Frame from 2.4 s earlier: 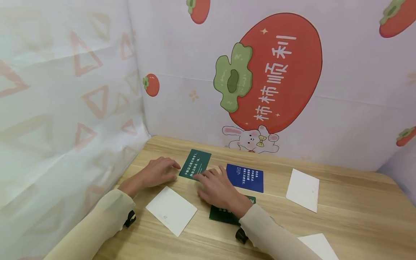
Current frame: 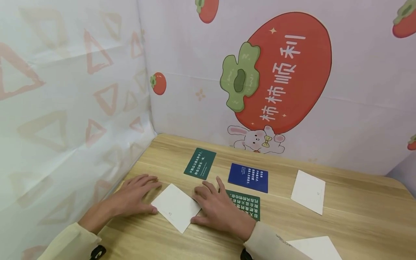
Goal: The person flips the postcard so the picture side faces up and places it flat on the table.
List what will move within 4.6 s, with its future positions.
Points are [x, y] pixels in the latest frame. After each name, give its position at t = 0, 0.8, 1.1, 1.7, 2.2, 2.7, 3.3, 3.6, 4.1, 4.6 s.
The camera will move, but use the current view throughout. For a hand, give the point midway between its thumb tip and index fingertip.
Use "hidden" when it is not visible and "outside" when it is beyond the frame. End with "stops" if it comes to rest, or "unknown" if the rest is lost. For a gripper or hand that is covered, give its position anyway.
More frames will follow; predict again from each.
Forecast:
blue postcard with three lines of text and white back: [176, 208] [175, 207] [175, 207] [176, 210] [177, 210] [176, 210] [177, 207] [177, 204] [177, 200] [177, 198]
left hand: [160, 198] [159, 202] [159, 201] [154, 203] [157, 205] [155, 204] [151, 202] [151, 200] [151, 199] [150, 197]

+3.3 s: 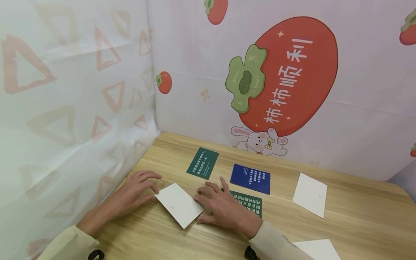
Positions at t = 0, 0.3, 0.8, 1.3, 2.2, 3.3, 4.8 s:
blue postcard with three lines of text and white back: [179, 205] [180, 202] [180, 199] [180, 197] [180, 197] [179, 199] [181, 204]
left hand: [154, 199] [154, 198] [154, 196] [153, 194] [154, 190] [158, 185] [190, 197]
right hand: [194, 210] [196, 212] [199, 208] [200, 207] [201, 206] [201, 212] [229, 210]

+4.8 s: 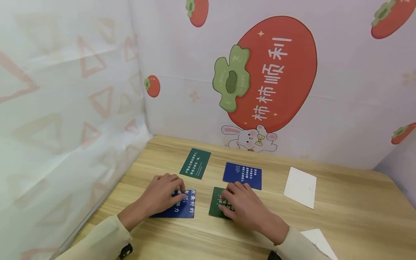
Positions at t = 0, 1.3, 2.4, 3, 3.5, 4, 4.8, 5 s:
blue postcard with two lines of text and white back: [320, 246] [320, 246] [315, 250] [316, 251] [315, 246] [316, 241] [319, 235] [316, 228]
left hand: [184, 197] [263, 225] [284, 252] [287, 259] [289, 259] [290, 250] [288, 241] [290, 231]
right hand: [222, 207] [291, 216] [318, 250] [318, 251] [316, 249] [323, 246] [331, 235] [331, 230]

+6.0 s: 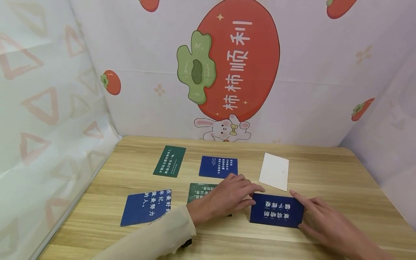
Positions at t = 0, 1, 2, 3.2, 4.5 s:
left hand: [261, 199] [258, 208] [249, 214] [255, 187] [264, 168]
right hand: [296, 211] [293, 213] [292, 218] [289, 170] [285, 166]

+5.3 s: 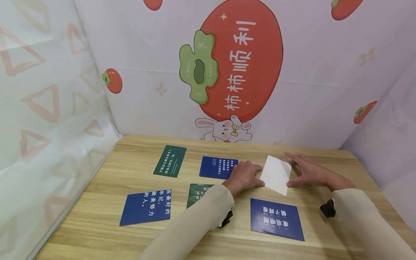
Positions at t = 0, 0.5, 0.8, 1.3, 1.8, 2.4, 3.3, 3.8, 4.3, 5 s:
green postcard with white back: [276, 175] [276, 176] [276, 176] [276, 175] [277, 174] [279, 174] [282, 171] [282, 171] [282, 159] [279, 158]
left hand: [264, 177] [265, 178] [265, 179] [265, 178] [265, 176] [269, 175] [268, 173] [267, 171] [263, 161] [256, 155]
right hand: [286, 169] [288, 174] [288, 173] [287, 173] [288, 171] [295, 164] [298, 163] [297, 163] [295, 165] [297, 160]

